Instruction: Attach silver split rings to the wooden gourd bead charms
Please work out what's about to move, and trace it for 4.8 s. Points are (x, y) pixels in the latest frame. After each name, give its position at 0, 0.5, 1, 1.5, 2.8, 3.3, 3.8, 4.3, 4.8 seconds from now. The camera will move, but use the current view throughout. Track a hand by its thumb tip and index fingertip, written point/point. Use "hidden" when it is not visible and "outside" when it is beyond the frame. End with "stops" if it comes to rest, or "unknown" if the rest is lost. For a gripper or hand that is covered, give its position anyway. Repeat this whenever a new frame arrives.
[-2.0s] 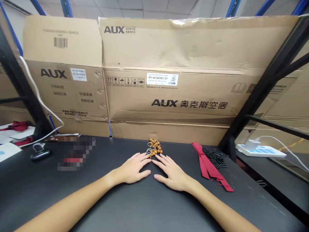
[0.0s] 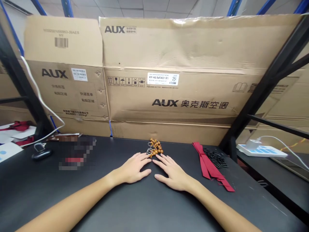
wooden gourd bead charm: (154, 153) (154, 153) (154, 153) (158, 166) (155, 169) (155, 167) (154, 168) stops
silver split ring: (149, 152) (149, 152) (149, 154) (153, 166) (152, 166) (151, 169) (153, 168) hidden hidden
left hand: (150, 172)/(153, 161) (150, 168)/(151, 160) (150, 171)/(153, 160) (150, 173)/(155, 169) (152, 172)/(153, 175) (154, 177)/(151, 173) (151, 171)/(152, 173) stops

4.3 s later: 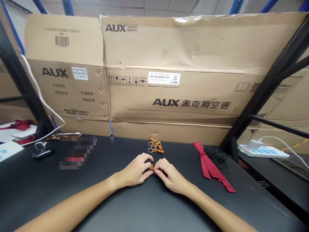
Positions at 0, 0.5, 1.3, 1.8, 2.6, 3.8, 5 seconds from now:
wooden gourd bead charm: (153, 168) (153, 167) (153, 168) (155, 167) (164, 161) (175, 155) (175, 155)
wooden gourd bead charm: (159, 151) (159, 151) (159, 151) (159, 151) (159, 151) (156, 162) (156, 170)
silver split ring: hidden hidden hidden (153, 166) (152, 167) (142, 152) (142, 152)
silver split ring: (150, 150) (150, 150) (150, 150) (150, 150) (150, 150) (155, 171) hidden
right hand: (156, 170)/(156, 175) (157, 168)/(157, 173) (156, 168)/(157, 173) (158, 165)/(157, 170) (165, 159)/(165, 164) (160, 168)/(154, 164) (159, 168)/(158, 172)

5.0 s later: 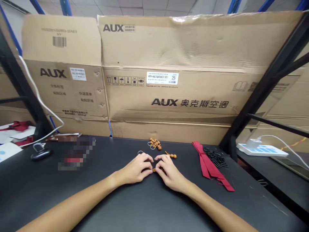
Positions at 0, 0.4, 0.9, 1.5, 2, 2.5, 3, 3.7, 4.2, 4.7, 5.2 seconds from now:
wooden gourd bead charm: (154, 170) (155, 170) (155, 168) (161, 158) (166, 155) (170, 156) (170, 156) (170, 156) hidden hidden hidden
wooden gourd bead charm: (158, 146) (158, 146) (158, 146) (158, 146) (158, 146) (159, 148) (155, 164) (154, 169) stops
silver split ring: hidden hidden hidden (149, 161) (142, 154) stops
silver split ring: (153, 147) (153, 147) (153, 147) (153, 147) (153, 147) (153, 157) (153, 171) (155, 169) (156, 169) (154, 166) (154, 165)
left hand: (152, 171)/(153, 173) (152, 172)/(153, 173) (152, 173)/(152, 173) (148, 164)/(147, 166) (141, 156)/(144, 156) (156, 162)/(156, 158) (154, 174)/(156, 176) (153, 171)/(154, 174) stops
right hand: (158, 168)/(157, 171) (158, 168)/(157, 171) (159, 166)/(158, 170) (165, 157)/(163, 158) (167, 156)/(164, 155) (168, 154)/(164, 154) (159, 172)/(155, 169) (159, 168)/(158, 171) (160, 168)/(157, 170) (158, 170)/(157, 172) (158, 169)/(156, 171)

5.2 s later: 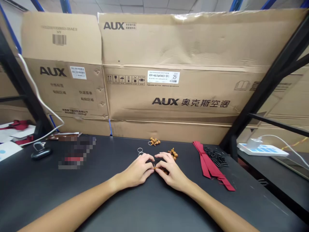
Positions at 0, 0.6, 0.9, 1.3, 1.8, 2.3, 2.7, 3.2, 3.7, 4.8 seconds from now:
wooden gourd bead charm: (156, 169) (161, 160) (166, 158) (164, 157) hidden hidden hidden hidden hidden hidden
wooden gourd bead charm: (156, 142) (156, 142) (156, 142) (156, 142) (161, 173) (158, 169) (157, 169) (158, 170) stops
silver split ring: (154, 166) (151, 164) (148, 160) (146, 159) stops
silver split ring: (150, 143) (150, 143) (150, 143) (153, 153) (157, 169) (156, 167) (155, 168) (155, 172) hidden hidden
left hand: (153, 171)/(154, 173) (151, 166)/(150, 169) (147, 160)/(147, 163) (157, 155)/(156, 148) (156, 176)/(159, 176) (154, 172)/(156, 173) (154, 172)/(155, 175) (155, 172)/(155, 175) (154, 168)/(154, 172) (152, 170)/(153, 173)
right hand: (158, 170)/(157, 171) (163, 161)/(160, 160) (166, 157)/(163, 155) (167, 156)/(163, 154) (163, 164)/(159, 163) (162, 166)/(160, 170) (160, 167)/(159, 172) (159, 168)/(158, 171) (158, 172)/(157, 174) (158, 170)/(157, 173)

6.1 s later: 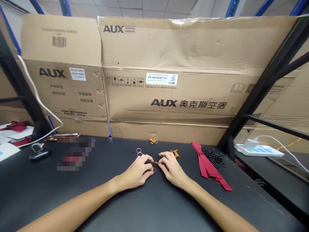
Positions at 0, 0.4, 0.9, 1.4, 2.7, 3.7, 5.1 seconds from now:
wooden gourd bead charm: (158, 163) (161, 161) (165, 158) (168, 156) hidden hidden hidden
wooden gourd bead charm: (153, 141) (153, 141) (153, 141) (153, 141) (150, 164) (151, 166) (154, 167)
silver split ring: (153, 170) (147, 162) (143, 156) hidden (138, 154) stops
silver split ring: (156, 142) (156, 142) (156, 142) (156, 142) (153, 168) (154, 171) (156, 166)
left hand: (152, 172)/(154, 174) (147, 164)/(147, 165) (144, 158)/(146, 155) (154, 153)/(156, 147) (153, 161)/(153, 161) (150, 165)/(151, 169) (153, 166)/(153, 170)
right hand: (161, 164)/(159, 166) (163, 161)/(161, 162) (165, 159)/(164, 158) (166, 157)/(165, 151) (157, 170)/(156, 170) (158, 172)/(157, 171) (158, 169)/(157, 173)

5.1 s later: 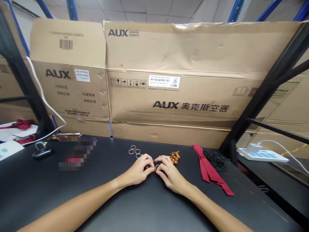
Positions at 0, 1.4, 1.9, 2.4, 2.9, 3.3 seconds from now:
wooden gourd bead charm: (155, 169) (155, 170) (152, 170) (153, 170) (154, 175) (154, 175)
right hand: (158, 171)/(157, 175) (157, 172)/(157, 175) (157, 171)/(157, 175) (159, 170)/(158, 174) (160, 167)/(156, 166) (160, 174)/(155, 174)

